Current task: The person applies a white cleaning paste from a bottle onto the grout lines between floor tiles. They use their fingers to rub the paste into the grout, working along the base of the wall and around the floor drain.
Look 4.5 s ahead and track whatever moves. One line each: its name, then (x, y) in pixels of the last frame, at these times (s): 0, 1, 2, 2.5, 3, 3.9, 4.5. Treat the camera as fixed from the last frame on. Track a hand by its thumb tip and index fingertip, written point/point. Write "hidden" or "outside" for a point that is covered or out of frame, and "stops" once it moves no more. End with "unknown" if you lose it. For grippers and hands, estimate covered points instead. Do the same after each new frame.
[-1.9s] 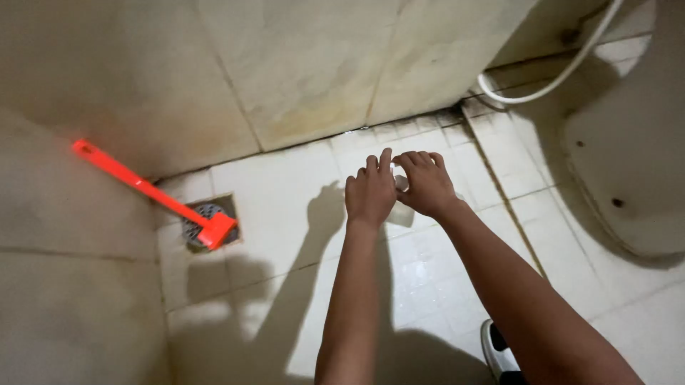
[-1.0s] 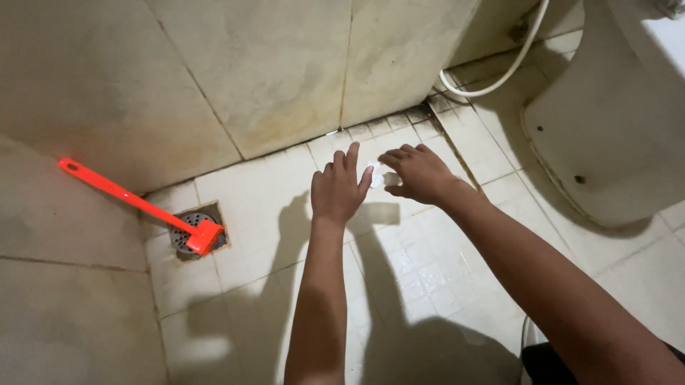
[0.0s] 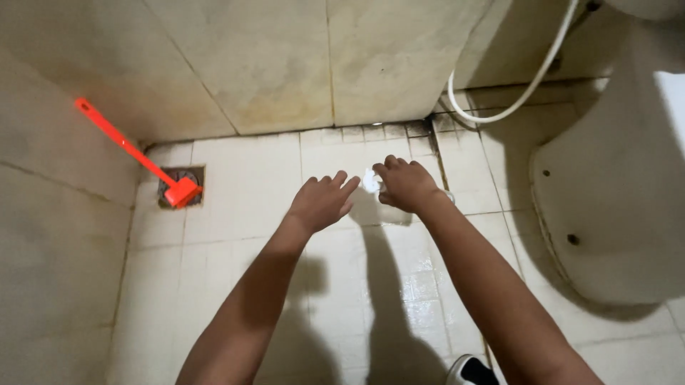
clear bottle with white pump: (407, 189) (391, 191) (439, 189) (414, 198) (418, 200) (406, 189) (412, 192)
left hand: (349, 204)/(352, 178) (349, 213)/(340, 184) (395, 196)/(397, 162) (383, 200)/(381, 168) (378, 195)/(373, 163) (374, 189)/(368, 156) (375, 190)/(373, 162)
right hand: (384, 198)/(378, 167) (373, 204)/(359, 178) (403, 189)/(402, 156) (386, 203)/(393, 165) (382, 198)/(391, 165) (380, 190)/(386, 154) (384, 192)/(387, 166)

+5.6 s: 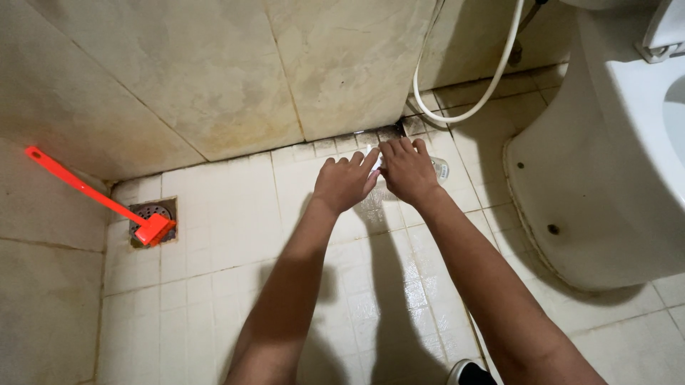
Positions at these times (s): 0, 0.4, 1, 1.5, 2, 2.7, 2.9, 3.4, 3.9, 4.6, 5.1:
clear bottle with white pump: (411, 166) (411, 163) (415, 161) (418, 161) (420, 164) (412, 162) (405, 164) (403, 163) (392, 166) (395, 169) (394, 172)
left hand: (377, 174)/(374, 149) (376, 168)/(372, 143) (374, 166)/(373, 143) (374, 169)/(374, 148) (373, 169)/(372, 147) (370, 170)/(368, 151) (368, 171)/(365, 151) (369, 167)/(364, 152) (360, 172)/(362, 148) (356, 173)/(356, 150) (359, 172)/(354, 152)
right hand: (384, 169)/(385, 146) (382, 166)/(388, 138) (383, 161)/(391, 140) (385, 159)/(394, 140) (384, 164)/(396, 143) (378, 167)/(386, 147) (376, 169)/(383, 147) (376, 165)/(379, 150) (366, 173)/(371, 144) (363, 172)/(367, 149) (365, 174)/(370, 152)

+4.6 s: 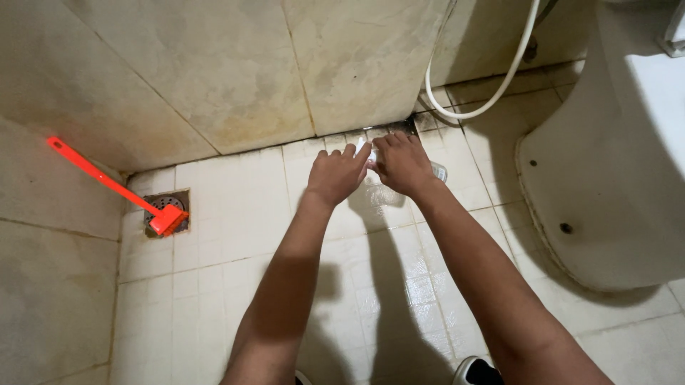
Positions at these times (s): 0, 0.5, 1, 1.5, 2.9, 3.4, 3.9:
clear bottle with white pump: (405, 164) (404, 166) (406, 162) (405, 163) (426, 152) (432, 147) (430, 139)
left hand: (365, 167)/(365, 143) (367, 166)/(363, 145) (370, 162)/(366, 141) (370, 162)/(366, 141) (386, 156)/(384, 132) (392, 151)/(391, 129) (386, 142)/(390, 118)
right hand: (372, 166)/(377, 142) (374, 168)/(379, 145) (377, 165)/(383, 141) (380, 165)/(380, 138) (393, 153)/(398, 126) (399, 149)/(406, 126) (394, 139)/(403, 119)

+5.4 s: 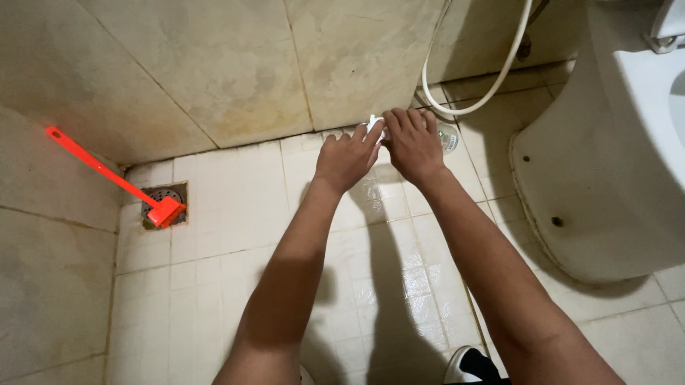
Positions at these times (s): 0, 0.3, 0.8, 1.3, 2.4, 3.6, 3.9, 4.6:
clear bottle with white pump: (413, 134) (410, 135) (404, 137) (398, 145) (433, 165) (456, 78) (456, 71) (469, 39)
left hand: (377, 148)/(378, 121) (375, 147)/(375, 121) (371, 147)/(366, 123) (364, 152)/(358, 133) (394, 162)/(398, 134) (413, 62)/(428, 5) (420, 44)/outside (441, 21)/outside
right hand: (383, 141)/(387, 114) (381, 140)/(385, 115) (376, 142)/(377, 115) (370, 149)/(370, 131) (402, 161)/(410, 135) (414, 77)/(429, 4) (403, 60)/outside (419, 36)/outside

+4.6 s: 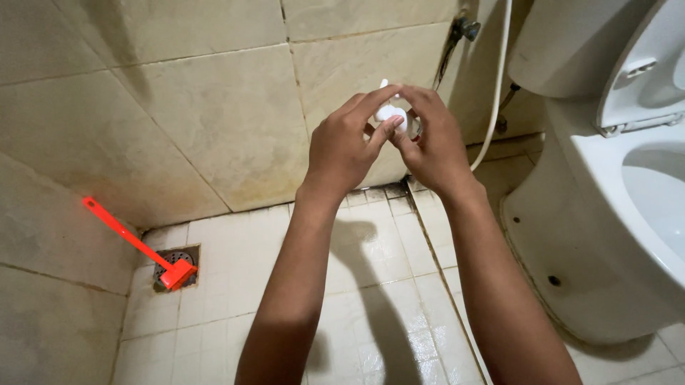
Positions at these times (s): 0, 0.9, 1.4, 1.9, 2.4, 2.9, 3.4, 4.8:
clear bottle with white pump: (417, 129) (429, 125) (411, 133) (376, 132) (374, 137) (393, 137) (438, 137) (451, 131)
left hand: (399, 121)/(398, 87) (404, 125)/(406, 88) (387, 132)/(392, 98) (349, 131)/(346, 114) (342, 128)/(338, 118) (363, 126)/(359, 110) (408, 129)/(405, 113) (419, 127)/(420, 104)
right hand: (390, 127)/(396, 86) (398, 127)/(406, 87) (380, 133)/(383, 95) (349, 141)/(347, 100) (340, 141)/(339, 101) (359, 137)/(363, 98) (401, 139)/(409, 101) (418, 134)/(420, 100)

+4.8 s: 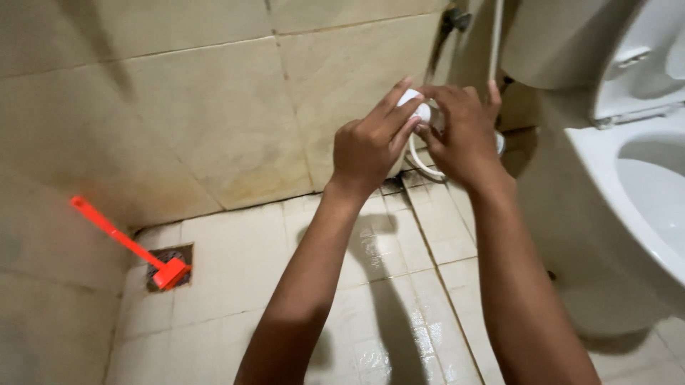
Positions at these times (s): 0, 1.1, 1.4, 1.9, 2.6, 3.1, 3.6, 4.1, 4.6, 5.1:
clear bottle with white pump: (452, 125) (305, 149) (292, 155) (306, 151) (408, 149) (441, 147) (427, 146) (422, 184) (389, 212) (342, 214)
left hand: (418, 121)/(419, 97) (266, 150)/(259, 134) (257, 160)/(249, 145) (269, 151)/(260, 134) (372, 142)/(371, 124) (409, 138)/(409, 122) (395, 137)/(395, 124) (395, 180)/(396, 167) (367, 202)/(365, 192) (303, 213)/(305, 198)
right hand: (418, 128)/(420, 93) (274, 155)/(262, 122) (269, 165)/(259, 133) (277, 155)/(269, 123) (372, 150)/(376, 121) (406, 149)/(414, 117) (396, 147)/(400, 113) (400, 193)/(401, 163) (369, 211)/(379, 191) (317, 213)/(319, 191)

